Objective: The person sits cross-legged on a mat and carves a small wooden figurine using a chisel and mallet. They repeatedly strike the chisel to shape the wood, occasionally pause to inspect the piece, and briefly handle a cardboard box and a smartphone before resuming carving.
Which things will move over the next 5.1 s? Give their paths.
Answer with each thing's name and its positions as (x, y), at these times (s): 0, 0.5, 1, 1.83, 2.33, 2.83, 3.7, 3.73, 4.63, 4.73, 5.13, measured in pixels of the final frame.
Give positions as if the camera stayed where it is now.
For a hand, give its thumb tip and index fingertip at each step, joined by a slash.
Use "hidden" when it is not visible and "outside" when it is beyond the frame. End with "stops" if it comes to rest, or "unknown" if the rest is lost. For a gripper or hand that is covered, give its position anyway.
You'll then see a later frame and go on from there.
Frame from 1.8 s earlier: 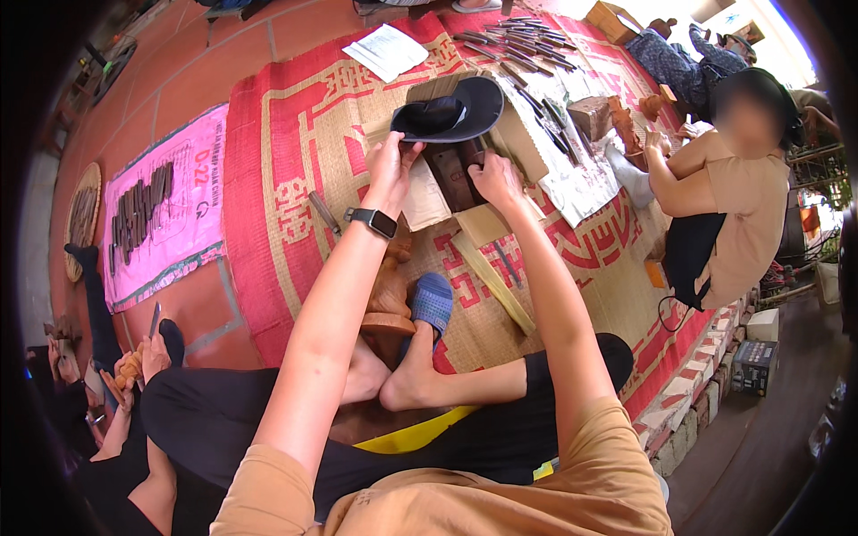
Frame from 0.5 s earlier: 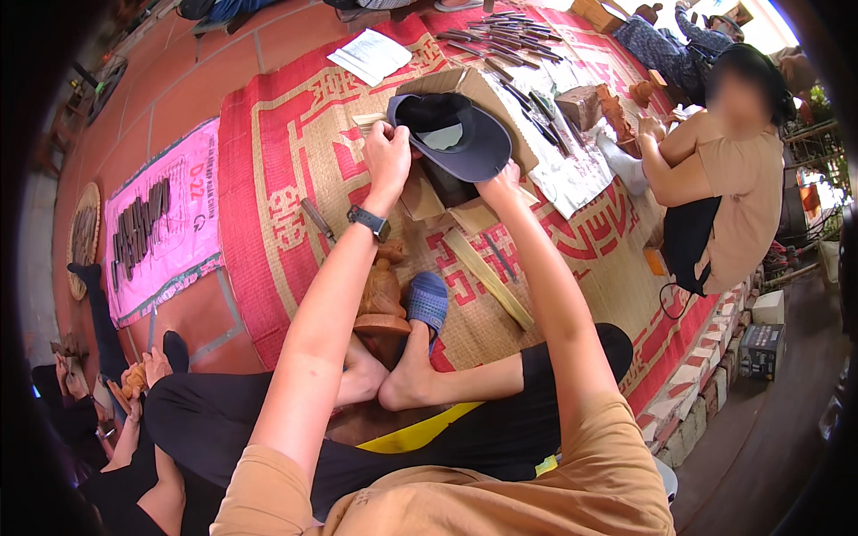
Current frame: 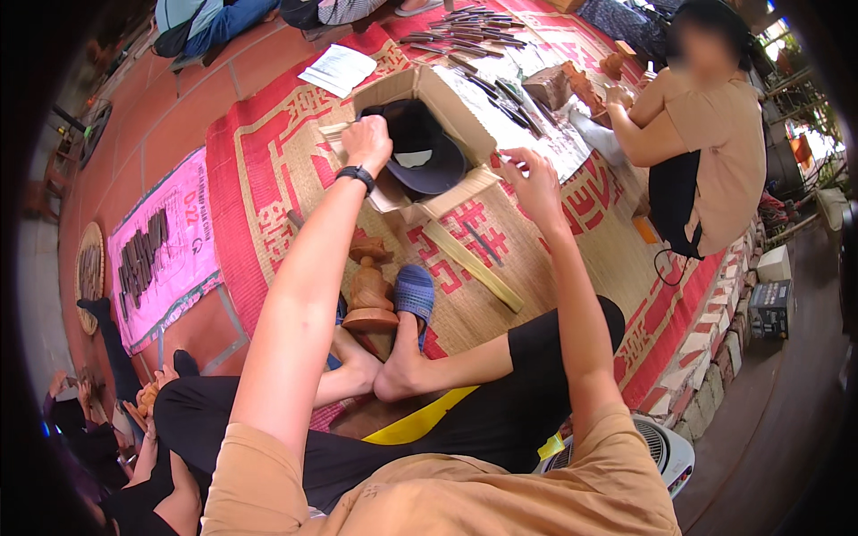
open cardboard box: (413, 147) (413, 147) (413, 147) (413, 147) (407, 137) (379, 109) (341, 169) stops
thin metal carving blade: (483, 243) (483, 243) (486, 240) (514, 145) hidden hidden (448, 251) (445, 251) (408, 213) stops
wooden-handled chisel: (296, 220) (296, 220) (296, 220) (296, 220) (296, 220) (296, 220) (292, 235) (289, 240) (253, 290) (258, 294) (277, 285)
left hand: (375, 128)/(373, 128) (327, 205)/(320, 200) (387, 244)/(379, 236) (368, 183)/(338, 171) (378, 169)/(384, 175) (276, 201)/(278, 196) (302, 244)/(301, 247) (300, 246)/(302, 249) (283, 294)/(277, 282) (286, 294)/(279, 285) (308, 284)/(299, 280)
right hand: (513, 166)/(510, 157) (484, 248)/(492, 237) (496, 242)/(497, 237) (502, 149)/(508, 141) (449, 166)/(458, 171) (423, 125)/(425, 131) (455, 241)/(444, 236) (449, 244)/(441, 238) (437, 227)/(451, 199) (460, 257)/(476, 219) (491, 269)/(498, 254)

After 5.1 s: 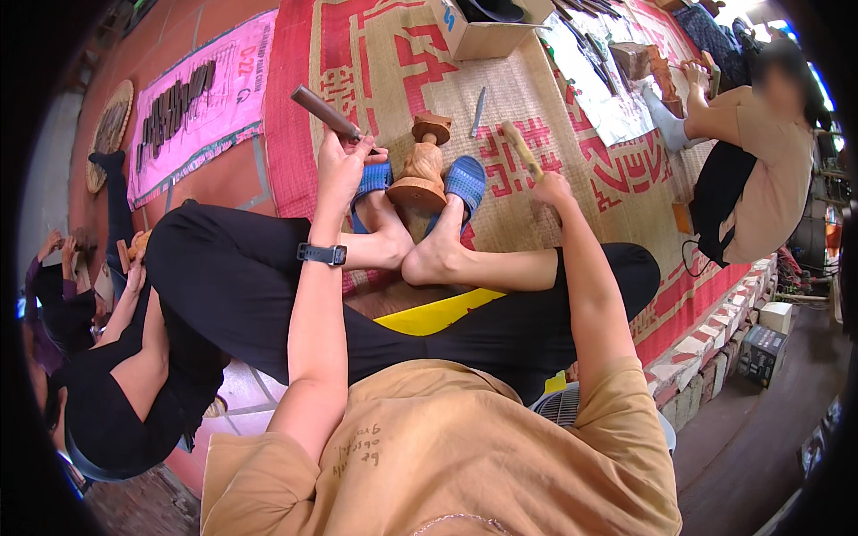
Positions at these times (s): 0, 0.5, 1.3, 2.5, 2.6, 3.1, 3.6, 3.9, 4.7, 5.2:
wooden-handled chisel: (339, 123) (390, 99) (409, 122) (403, 118) (404, 117) (399, 110) (397, 121) (406, 117) (424, 129) (431, 130)
long yellowish wooden mallet stick: (532, 166) (566, 124) (538, 126) (552, 147) (552, 147) (552, 138) (550, 136) (548, 136) (544, 132) (522, 119)
left hand: (370, 135)/(361, 129) (411, 127)/(405, 122) (427, 139)/(420, 138) (413, 116)/(415, 127) (414, 114)/(416, 126) (424, 129)/(420, 128) (414, 131)/(412, 132) (422, 140)/(421, 131) (429, 156)/(429, 146) (432, 158)/(434, 145)
right hand: (536, 193)/(544, 182) (549, 155)/(541, 136) (514, 144)/(516, 141) (519, 128)/(518, 129) (518, 129)/(518, 131) (516, 130)/(518, 132) (515, 133)/(518, 138) (515, 133)/(517, 137) (512, 135)/(514, 141) (519, 136)/(514, 116)

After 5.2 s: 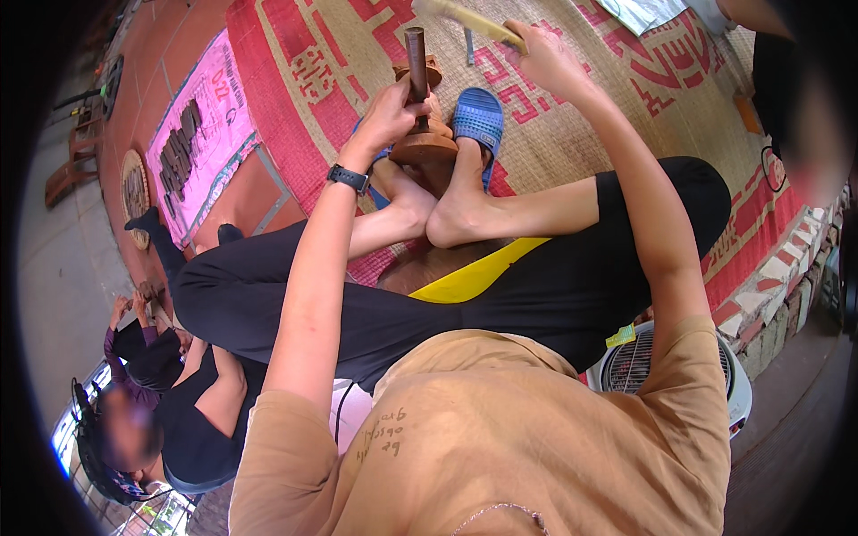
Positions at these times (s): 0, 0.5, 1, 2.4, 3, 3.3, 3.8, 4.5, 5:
wooden-handled chisel: (418, 75) (419, 74) (420, 77) (357, 74) (389, 82) (396, 79) (401, 78) (380, 81) (391, 81)
long yellowish wooden mallet stick: (496, 32) (500, 26) (503, 41) (517, 25) (512, 33) stops
left hand: (427, 105)/(425, 91) (426, 106)/(428, 88) (424, 109)/(425, 90) (384, 94)/(378, 86) (410, 108)/(404, 95) (413, 106)/(404, 94) (417, 105)/(408, 93) (406, 101)/(401, 98) (410, 105)/(404, 97)
right hand: (519, 49)/(505, 28) (521, 47)/(503, 23) (522, 48)/(506, 25) (538, 48)/(530, 27) (532, 52)/(528, 32) (531, 58)/(523, 38) stops

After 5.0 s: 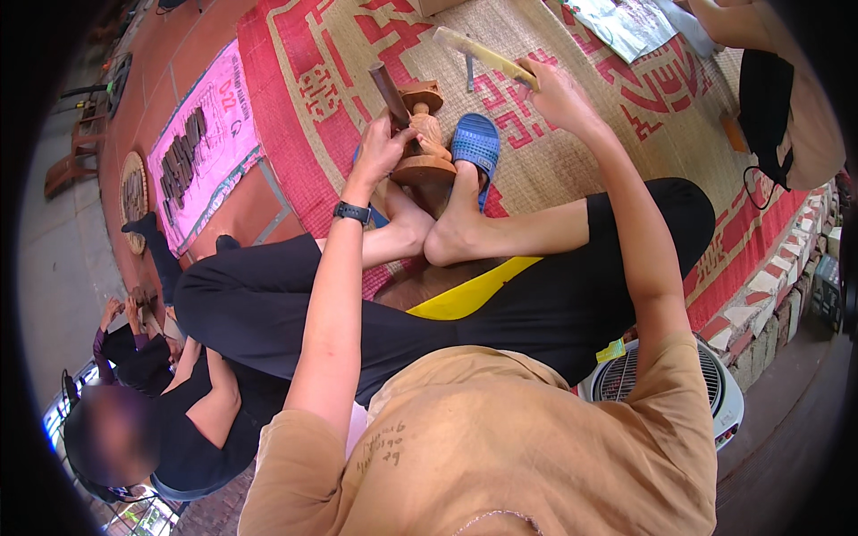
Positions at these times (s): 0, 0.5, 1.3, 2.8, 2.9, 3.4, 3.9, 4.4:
long yellowish wooden mallet stick: (507, 66) (506, 67) (490, 45) (501, 52) (501, 52) (497, 51) (492, 46) (483, 56)
right hand: (528, 87)/(519, 70) (527, 86)/(518, 69) (503, 65)/(494, 40) (509, 73)/(511, 48) (506, 74)/(509, 48) (505, 65)/(493, 49) (505, 68)/(495, 53) (509, 76)/(489, 51)

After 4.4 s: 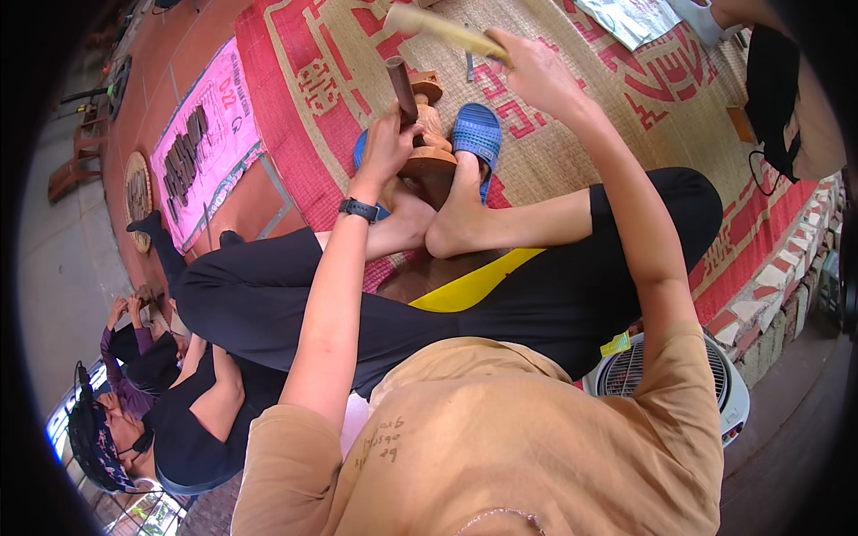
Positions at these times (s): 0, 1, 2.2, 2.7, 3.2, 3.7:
wooden-handled chisel: (405, 98) (362, 94) (417, 94) (423, 87) (384, 88) (410, 94)
left hand: (419, 125)/(409, 108) (389, 113)/(382, 107) (427, 120)/(419, 107) (430, 120)/(420, 106) (410, 111)/(406, 102) (424, 121)/(412, 108)
right hand: (507, 63)/(486, 40) (522, 59)/(499, 32) (511, 57)/(500, 35) (512, 63)/(498, 41) (524, 60)/(504, 32) (522, 63)/(503, 36)

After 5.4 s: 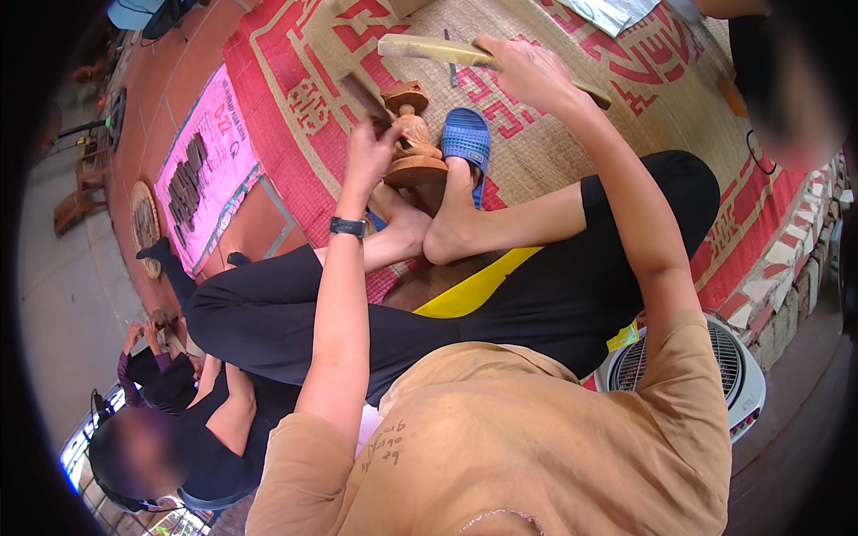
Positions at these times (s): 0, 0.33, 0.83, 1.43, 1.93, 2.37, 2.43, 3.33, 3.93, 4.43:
wooden-handled chisel: (374, 106) (400, 105) (400, 102) (410, 100) (289, 151) (290, 152) (291, 152) (293, 153) (300, 150) (298, 144)
long yellowish wooden mallet stick: (476, 55) (479, 55) (479, 56) (481, 63) (515, 75) (359, 84) hidden hidden (521, 80) (537, 81)
left hand: (398, 126)/(392, 117) (413, 133)/(407, 116) (414, 130)/(406, 117) (419, 129)/(410, 120) (323, 139)/(314, 137) (318, 143)/(312, 141) (322, 144)/(316, 141) (322, 141)/(316, 138) (333, 139)/(323, 138) (334, 139)/(324, 137)
right hand: (507, 65)/(480, 42) (508, 65)/(483, 44) (510, 65)/(481, 45) (502, 67)/(482, 52) (521, 100)/(533, 78) (281, 293)/(195, 247) unknown

